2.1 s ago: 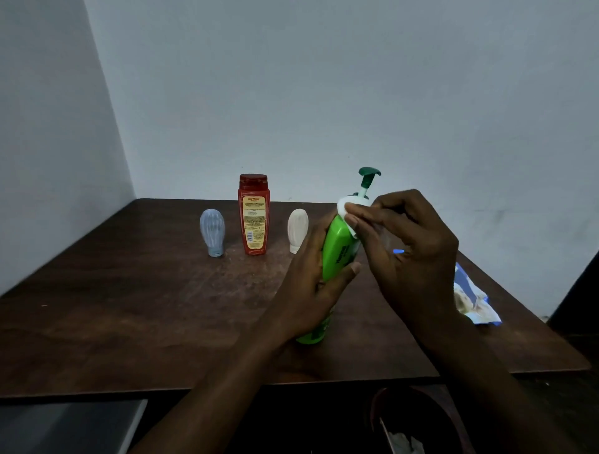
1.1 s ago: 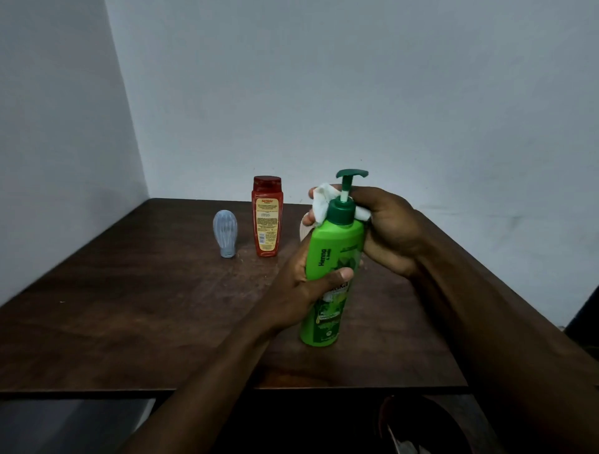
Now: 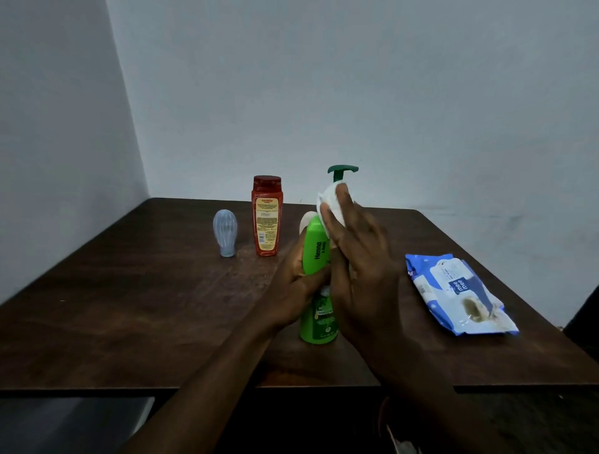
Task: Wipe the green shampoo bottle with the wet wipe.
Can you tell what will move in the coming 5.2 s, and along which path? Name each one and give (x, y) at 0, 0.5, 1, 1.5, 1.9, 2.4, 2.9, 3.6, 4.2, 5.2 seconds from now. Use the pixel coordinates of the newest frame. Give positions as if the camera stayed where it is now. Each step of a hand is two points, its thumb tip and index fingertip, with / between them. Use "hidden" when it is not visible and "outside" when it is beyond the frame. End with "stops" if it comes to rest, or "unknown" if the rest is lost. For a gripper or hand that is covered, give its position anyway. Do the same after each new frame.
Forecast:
green pump shampoo bottle: (323, 265) (323, 266) (328, 264) (328, 264) (327, 264) (329, 263) (329, 263) (322, 260) (317, 256) (314, 254)
white wet wipe: (329, 199) (336, 198) (342, 197) (352, 197) (339, 208) (366, 151) (362, 176) (344, 219) (325, 311) (297, 258)
left hand: (337, 255)/(339, 220) (336, 258)/(339, 221) (342, 260)/(335, 228) (342, 260)/(336, 229) (343, 262)/(332, 225) (342, 262)/(336, 233) (343, 263)/(335, 234) (301, 211)/(331, 214) (293, 213)/(340, 222) (290, 213)/(332, 222)
right hand: (335, 241)/(329, 203) (316, 206)/(308, 195) (353, 208)/(355, 189) (358, 182)/(349, 165) (350, 188)/(362, 160) (375, 139)/(366, 118) (374, 168)/(360, 155) (359, 225)/(351, 206) (340, 323)/(324, 309) (317, 271)/(298, 263)

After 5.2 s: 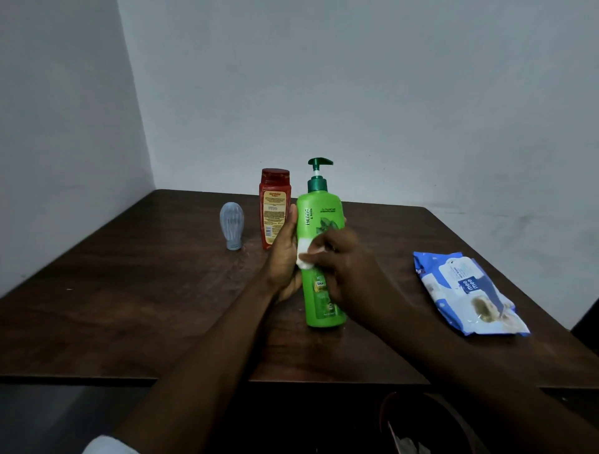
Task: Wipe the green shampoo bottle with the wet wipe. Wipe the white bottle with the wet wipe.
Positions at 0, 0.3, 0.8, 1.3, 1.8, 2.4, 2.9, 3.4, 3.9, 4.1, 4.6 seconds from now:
green pump shampoo bottle: (322, 249) (325, 251) (336, 252) (346, 255) (376, 224) (371, 203) (373, 201) stops
white wet wipe: (305, 253) (314, 318) (342, 291) (352, 296) (378, 260) (371, 236) (372, 234) (372, 234) (368, 235) (364, 237) (360, 238)
left hand: (298, 207)/(341, 217) (298, 209)/(346, 220) (322, 243)/(328, 232) (329, 289)/(329, 258) (355, 254)/(355, 234) (353, 231)/(352, 221) (353, 229)/(352, 220) (356, 233)/(352, 219) (317, 246)/(307, 235) (324, 251)/(306, 234) (332, 247)/(323, 240)
right hand: (325, 266)/(306, 258) (323, 337)/(310, 325) (349, 303)/(340, 287) (348, 305)/(351, 290) (370, 265)/(375, 256) (364, 239)/(369, 232) (367, 238)/(370, 230) (368, 237)/(371, 230) (363, 240)/(367, 231) (359, 241)/(363, 231) (360, 243)/(362, 234)

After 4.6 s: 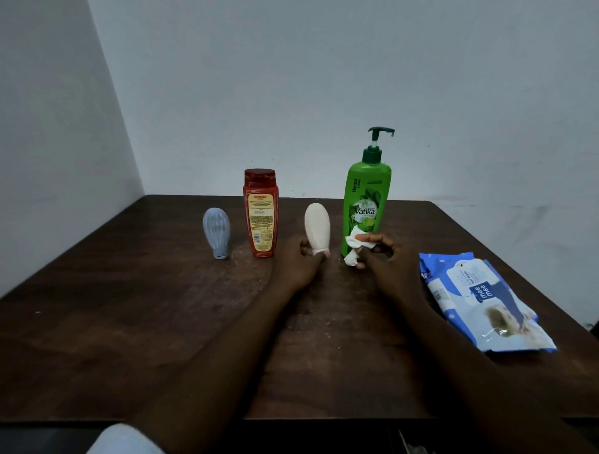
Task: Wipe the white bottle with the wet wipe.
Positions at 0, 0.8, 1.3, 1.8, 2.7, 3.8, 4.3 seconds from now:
white wet wipe: (357, 242) (329, 249) (336, 202) (337, 206) (325, 249) (326, 223) (316, 263)
small white bottle: (317, 229) (331, 233) (340, 244) (337, 240) (334, 236) (331, 248) (335, 231)
left hand: (326, 253)/(317, 245) (332, 264)/(331, 253) (340, 271)/(336, 259) (335, 265)/(332, 256) (337, 273)/(330, 257) (335, 270)/(325, 257) (325, 268)/(322, 255)
right hand: (356, 248)/(359, 237) (342, 264)/(334, 243) (349, 205)/(345, 198) (351, 211)/(343, 200) (340, 255)/(330, 244) (333, 221)/(328, 214) (317, 263)/(314, 253)

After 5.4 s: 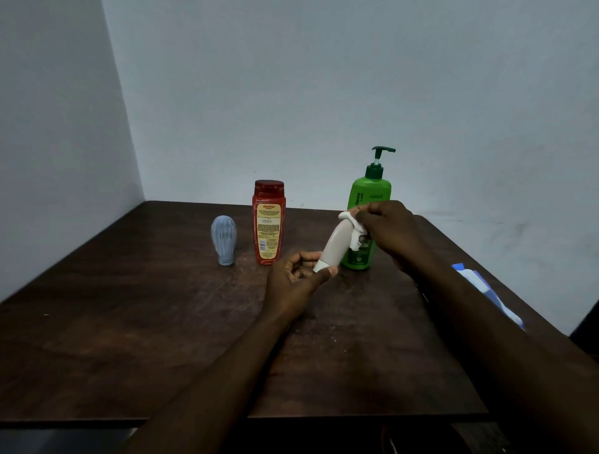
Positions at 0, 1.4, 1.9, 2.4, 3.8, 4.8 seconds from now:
white wet wipe: (355, 227) (327, 260) (316, 252) (327, 219) (328, 228) (315, 255)
small white bottle: (336, 246) (323, 238) (325, 243) (322, 245) (314, 242) (307, 238)
left hand: (335, 269)/(322, 255) (312, 254)/(321, 238) (313, 253)/(328, 245) (307, 246)/(326, 246) (300, 241)/(317, 241) (298, 239)/(322, 243)
right hand: (358, 211)/(344, 215) (336, 267)/(332, 245) (326, 257)/(324, 245) (341, 213)/(329, 205) (342, 235)/(331, 221) (328, 263)/(315, 249)

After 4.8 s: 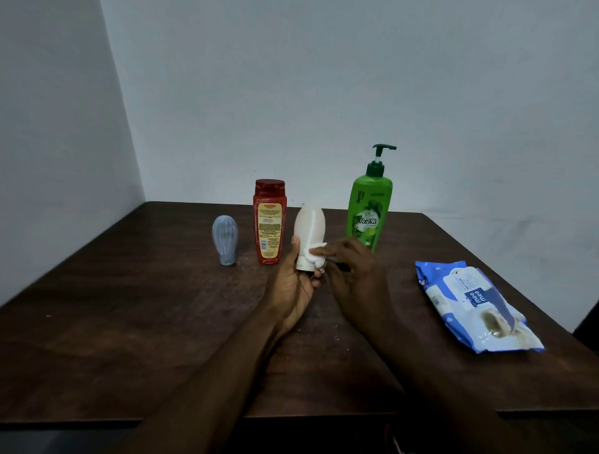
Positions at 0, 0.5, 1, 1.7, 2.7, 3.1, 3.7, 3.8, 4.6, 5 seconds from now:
white wet wipe: (316, 254) (337, 235) (335, 211) (313, 245) (337, 247) (344, 260) (346, 261) (349, 262) (341, 264) (337, 263)
small white bottle: (309, 237) (321, 238) (322, 239) (319, 257) (317, 236) (322, 240) (322, 241) (325, 241) (317, 243) (320, 246)
left hand: (299, 238)/(323, 242) (324, 243)/(331, 236) (328, 241)/(330, 233) (320, 246)/(327, 235) (314, 244)/(319, 236) (320, 250)/(320, 241) (320, 249)/(320, 242) (322, 251)/(322, 240) (323, 252)/(332, 242) (325, 255)/(332, 243)
right hand: (330, 262)/(317, 248) (345, 238)/(337, 224) (346, 204)/(334, 203) (322, 256)/(320, 236) (335, 249)/(336, 238) (343, 260)/(345, 248) (350, 261)/(347, 249) (353, 261)/(350, 252) (344, 261)/(343, 253) (337, 266)/(337, 254)

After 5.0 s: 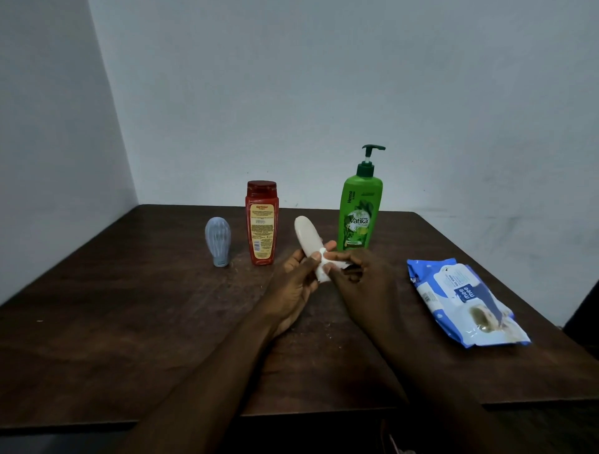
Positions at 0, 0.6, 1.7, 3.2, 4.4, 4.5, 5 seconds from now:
white wet wipe: (328, 262) (337, 263) (337, 252) (337, 280) (314, 273) stops
left hand: (317, 254)/(324, 243) (320, 253)/(323, 240) (315, 250)/(320, 247) (313, 252)/(319, 245) (307, 252)/(303, 243) stops
right hand: (329, 265)/(329, 253) (337, 262)/(334, 257) (338, 254)/(340, 245) (336, 278)/(336, 263) (317, 265)/(315, 253) (316, 266)/(315, 252) (311, 269)/(312, 250)

